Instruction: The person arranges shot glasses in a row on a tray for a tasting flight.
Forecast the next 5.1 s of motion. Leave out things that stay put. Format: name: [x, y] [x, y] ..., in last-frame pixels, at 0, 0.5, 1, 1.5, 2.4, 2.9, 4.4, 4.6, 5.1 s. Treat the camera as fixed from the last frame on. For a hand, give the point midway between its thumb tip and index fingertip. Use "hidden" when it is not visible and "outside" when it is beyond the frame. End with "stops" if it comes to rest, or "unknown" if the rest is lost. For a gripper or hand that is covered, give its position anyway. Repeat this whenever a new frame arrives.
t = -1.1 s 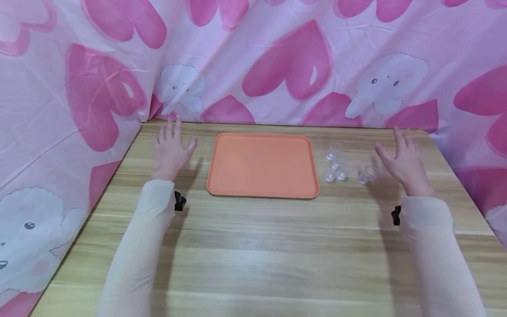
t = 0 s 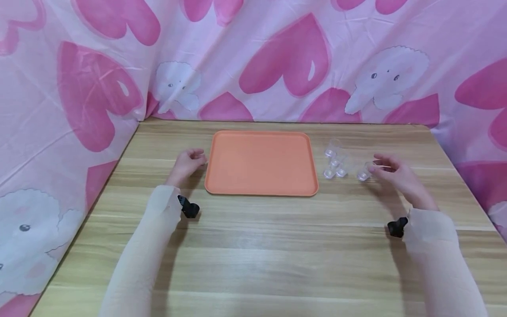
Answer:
clear shot glass: [366, 173] [366, 172] [368, 172] [374, 155] [288, 134] [245, 148] [219, 160] stops
right hand: [375, 162] [370, 169] [372, 168] [380, 152] [288, 128] [242, 144] [216, 156] [221, 157] [242, 145]

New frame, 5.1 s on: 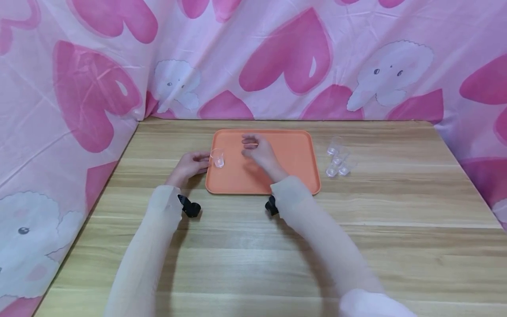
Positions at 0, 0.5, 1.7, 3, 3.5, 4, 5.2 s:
clear shot glass: [347, 166] [347, 166] [347, 166] [349, 167] [358, 158] [355, 139] [243, 149]
right hand: [242, 144] [287, 129] [355, 154] [353, 162] [365, 154] [360, 132] [241, 145]

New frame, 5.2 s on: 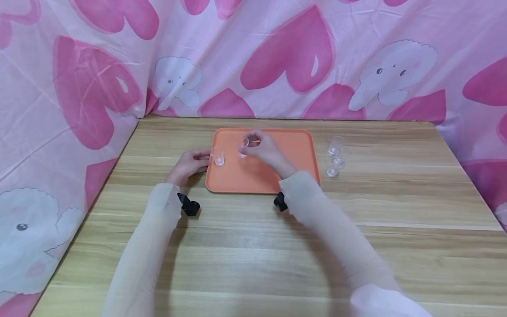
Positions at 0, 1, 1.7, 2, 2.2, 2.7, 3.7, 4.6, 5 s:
clear shot glass: [244, 148] [232, 156] stops
right hand: [242, 144] [231, 154] [230, 151] [238, 149] [248, 145] [288, 132] [346, 152] [340, 161] [339, 163]

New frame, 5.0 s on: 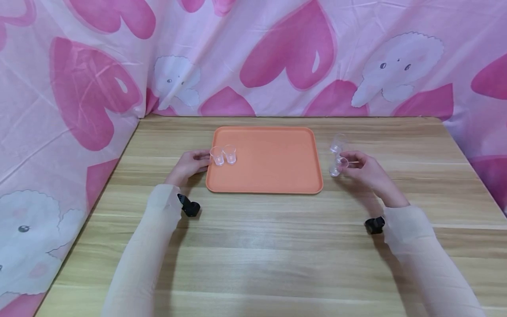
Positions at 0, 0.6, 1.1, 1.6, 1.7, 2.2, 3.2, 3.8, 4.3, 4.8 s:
clear shot glass: [338, 167] [338, 167] [338, 165] [330, 155] [324, 152] [295, 147] [248, 152] [244, 154] stops
right hand: [341, 161] [341, 163] [341, 161] [333, 149] [327, 146] [296, 141] [246, 148] [241, 149] [241, 150] [254, 146]

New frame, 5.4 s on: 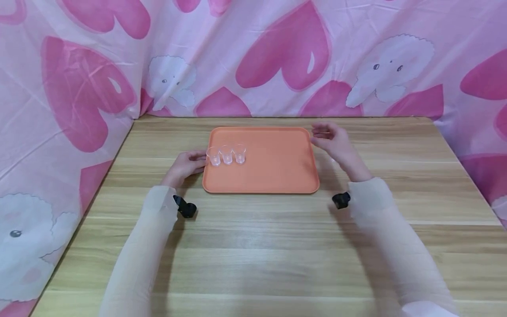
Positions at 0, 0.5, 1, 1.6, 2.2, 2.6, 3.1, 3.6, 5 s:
clear shot glass: [338, 154] [338, 154] [338, 154] [338, 154] [339, 154] [339, 155] [332, 149] [310, 141] [254, 155]
right hand: [312, 132] [347, 136] [349, 146] [345, 151] [343, 151] [343, 150] [336, 143] [313, 134] [254, 151]

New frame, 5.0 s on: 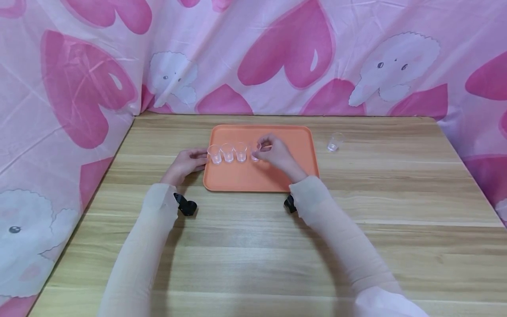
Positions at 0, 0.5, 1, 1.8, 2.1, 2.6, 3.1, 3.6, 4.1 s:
right hand: [255, 149] [254, 151] [256, 150] [304, 127] [326, 120] [346, 125] [349, 135] [341, 138] [339, 137]

